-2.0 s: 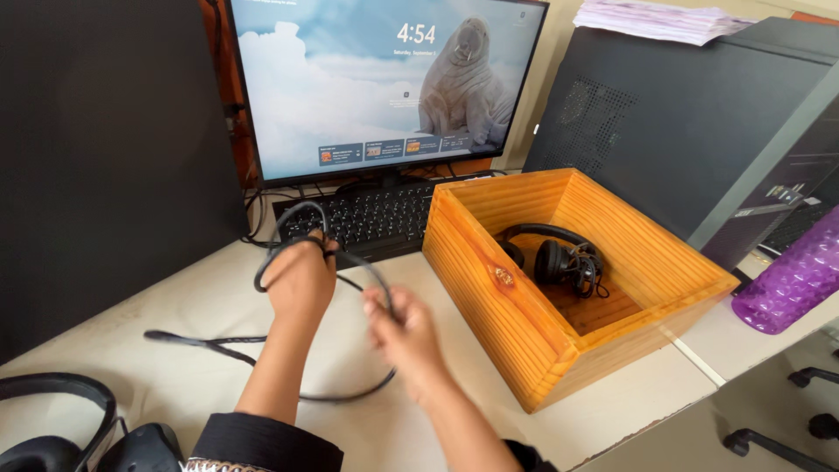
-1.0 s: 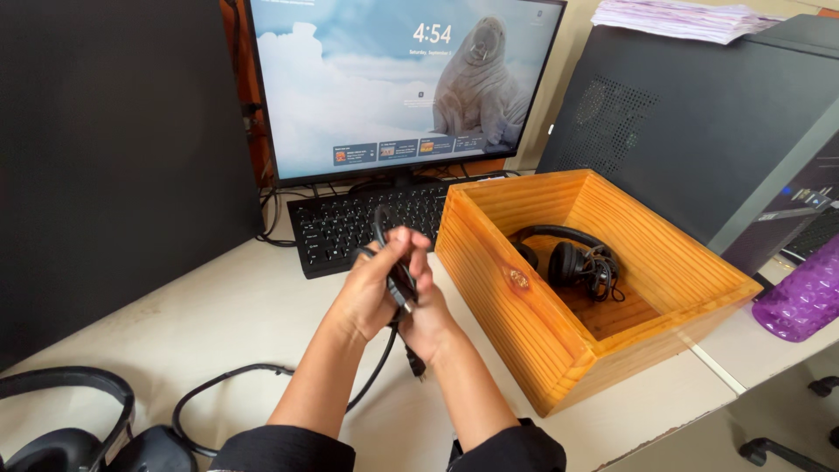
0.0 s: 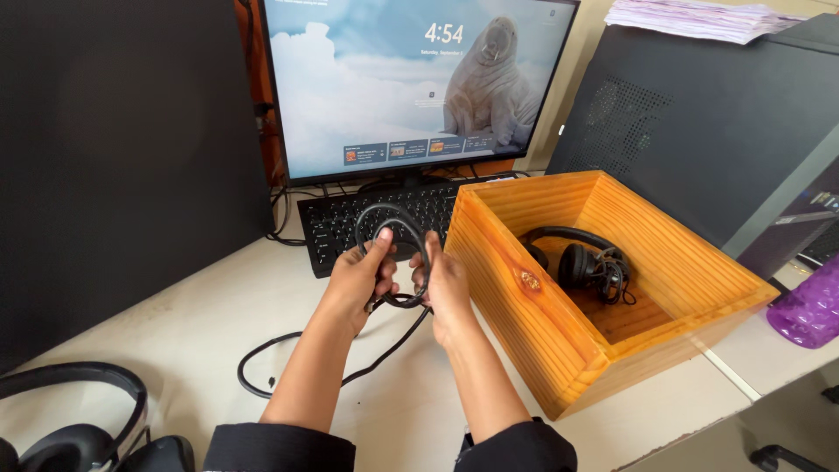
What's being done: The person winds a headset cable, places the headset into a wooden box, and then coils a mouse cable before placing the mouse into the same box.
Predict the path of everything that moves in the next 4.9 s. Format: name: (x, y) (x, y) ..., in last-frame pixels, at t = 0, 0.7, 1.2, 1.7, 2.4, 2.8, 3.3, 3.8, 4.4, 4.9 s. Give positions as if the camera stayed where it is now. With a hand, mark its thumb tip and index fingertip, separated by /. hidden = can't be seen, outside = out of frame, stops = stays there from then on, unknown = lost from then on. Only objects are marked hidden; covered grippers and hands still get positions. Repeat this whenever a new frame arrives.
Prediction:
thick black cable: (397, 256) (408, 255) (408, 288) (397, 251) (391, 246) (403, 256) (425, 249) (453, 248) (471, 197) (406, 279)
left hand: (386, 234)/(389, 255) (389, 250)/(365, 198) (423, 270)/(409, 274) (364, 221)/(376, 247) (363, 243)/(373, 258) (385, 257)/(375, 264) (411, 263)/(393, 262) (453, 325)/(421, 276) (428, 311)/(445, 293) (417, 265)/(388, 261)
right hand: (429, 234)/(417, 266) (419, 246)/(413, 258) (426, 254)/(440, 229) (401, 250)/(385, 259) (436, 251)/(433, 254) (441, 252)/(444, 231) (440, 247)/(461, 235) (456, 248)/(461, 236) (482, 198)/(479, 190) (420, 281)/(416, 269)

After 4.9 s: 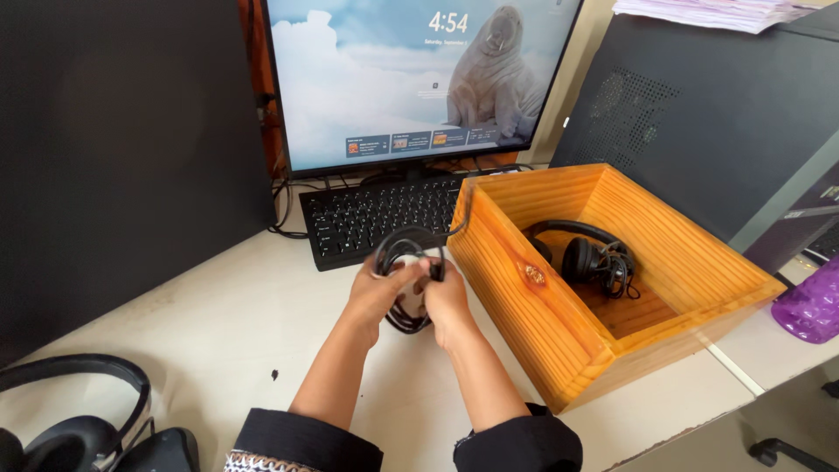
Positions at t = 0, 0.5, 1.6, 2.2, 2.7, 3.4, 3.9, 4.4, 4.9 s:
thick black cable: (409, 278) (385, 293) (360, 256) (410, 191) (427, 243) (391, 290) (381, 315) (389, 307) (484, 213)
left hand: (420, 264)/(392, 260) (404, 279)/(384, 281) (358, 225)/(351, 240) (430, 273)/(437, 285) (375, 281)/(372, 272) (356, 260)/(354, 239) (370, 268)/(376, 253) (390, 231)/(386, 263) (474, 126)/(447, 156)
right hand: (423, 280)/(419, 269) (401, 297)/(401, 286) (376, 235)/(378, 237) (464, 165)/(438, 193) (455, 218)/(453, 238) (418, 255)/(420, 276) (382, 288)/(403, 255) (386, 282)/(396, 264) (468, 155)/(467, 153)

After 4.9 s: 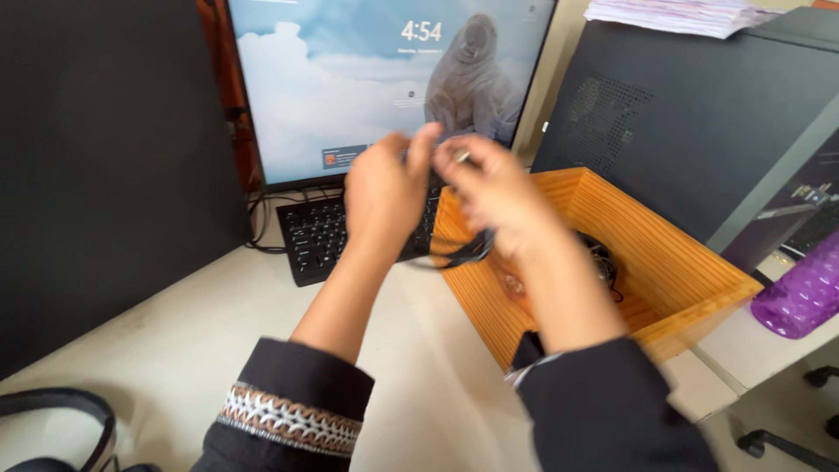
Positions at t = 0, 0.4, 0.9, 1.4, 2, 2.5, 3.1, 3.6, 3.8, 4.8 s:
thick black cable: (448, 223) (567, 195) (570, 224) (570, 238) (567, 240) (567, 239) (554, 252) (554, 252) (554, 252) hidden
black headset with microphone: (59, 426) (59, 426) (59, 426) (59, 426) (59, 426) (59, 426) (59, 426) (59, 426) outside (101, 402)
left hand: (439, 129)/(415, 160) (556, 111)/(544, 135) (562, 175)/(554, 178) (553, 203)/(544, 198) (554, 288)/(551, 219) (554, 262)/(552, 227) (458, 232)/(453, 173) outside outside outside
right hand: (435, 159)/(435, 156) (561, 133)/(550, 141) (569, 180)/(562, 183) (563, 212)/(574, 198) (553, 255)/(569, 211) (563, 240)/(547, 215) (460, 207)/(447, 168) outside/(81, 412) outside/(111, 441) (205, 345)/(197, 308)

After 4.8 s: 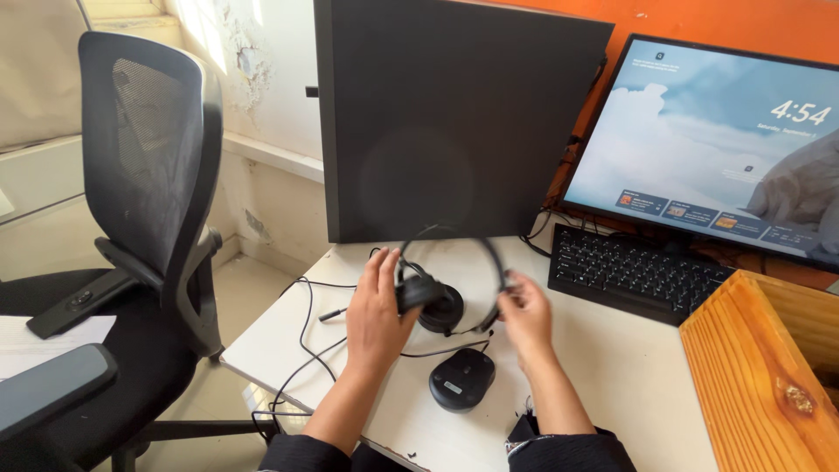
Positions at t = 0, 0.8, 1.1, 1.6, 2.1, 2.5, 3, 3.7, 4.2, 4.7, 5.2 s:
black headset with microphone: (448, 286) (508, 274) (508, 278) (470, 281) (499, 286) (472, 298) (471, 299) (471, 291) stops
black wired mouse: (461, 379) (461, 379) (461, 379) (461, 379) (461, 379) (461, 379) (461, 379) (458, 371) (498, 331) (545, 315) (518, 290)
left hand: (417, 304)/(394, 250) (420, 319)/(407, 273) (428, 319)/(422, 316) (402, 296)/(388, 298) (375, 300)/(372, 285) (402, 319)/(407, 321) (394, 306)/(408, 294) (406, 306)/(396, 269) (498, 348)/(485, 304) (437, 309)/(438, 306) (474, 328)/(476, 329)
right hand: (499, 293)/(505, 268) (551, 291)/(555, 280) (570, 284)/(567, 270) (519, 286)/(521, 275) (574, 295)/(576, 283) (497, 306)/(513, 277) (482, 313)/(480, 290) (459, 375)/(463, 337) (498, 320)/(491, 299) (560, 283)/(545, 268) (553, 277)/(533, 272)

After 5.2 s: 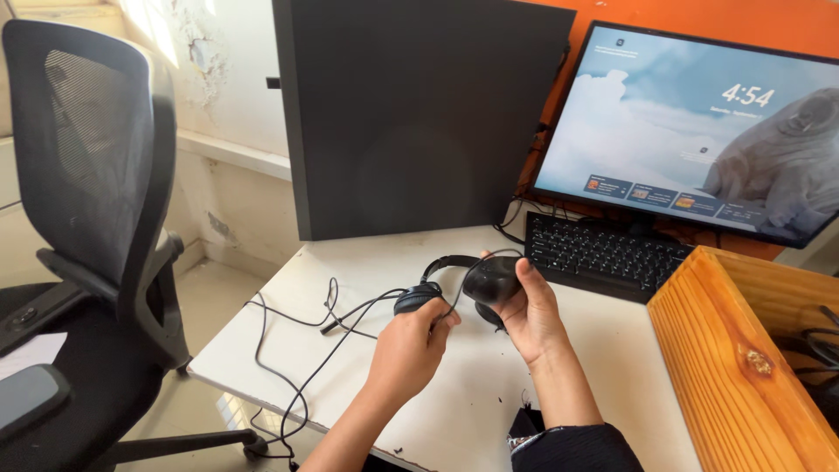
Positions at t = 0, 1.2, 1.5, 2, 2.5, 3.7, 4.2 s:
black wired mouse: (493, 281) (596, 294) (544, 275) (682, 212) (480, 271) (541, 307) (713, 268)
left hand: (449, 320)/(451, 321) (453, 227)/(448, 227) (524, 236)/(550, 212) (378, 272)/(380, 277) (481, 213)/(465, 218) (483, 272)/(472, 284) (435, 287)/(443, 289)
right hand: (524, 265)/(503, 261) (596, 259)/(587, 263) (546, 233)/(543, 222) (738, 192)/(721, 195) (466, 257)/(479, 232) (529, 276)/(535, 267) (783, 239)/(770, 241)

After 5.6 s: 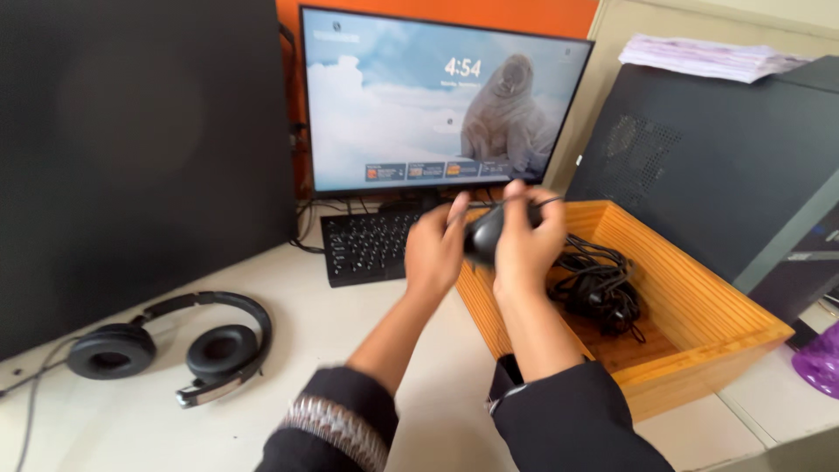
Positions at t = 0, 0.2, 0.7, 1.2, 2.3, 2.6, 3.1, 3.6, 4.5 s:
black wired mouse: (490, 233) (539, 201) (575, 256) (570, 262) (571, 253) (577, 248) (572, 236) (593, 287) (579, 248)
left hand: (470, 196)/(466, 220) (524, 169)/(505, 191) (540, 258)/(542, 242) (589, 258)/(557, 242) (591, 248)/(567, 239) (585, 238)/(577, 221) (598, 242)/(568, 215) (594, 253)/(589, 255) (580, 249)/(574, 230)
right hand: (515, 183)/(521, 196) (558, 167)/(570, 162) (597, 231)/(600, 236) (598, 246)/(602, 269) (611, 257)/(626, 241) (608, 275)/(593, 220) (567, 291)/(557, 281) (611, 252)/(631, 247) (587, 272)/(585, 266)

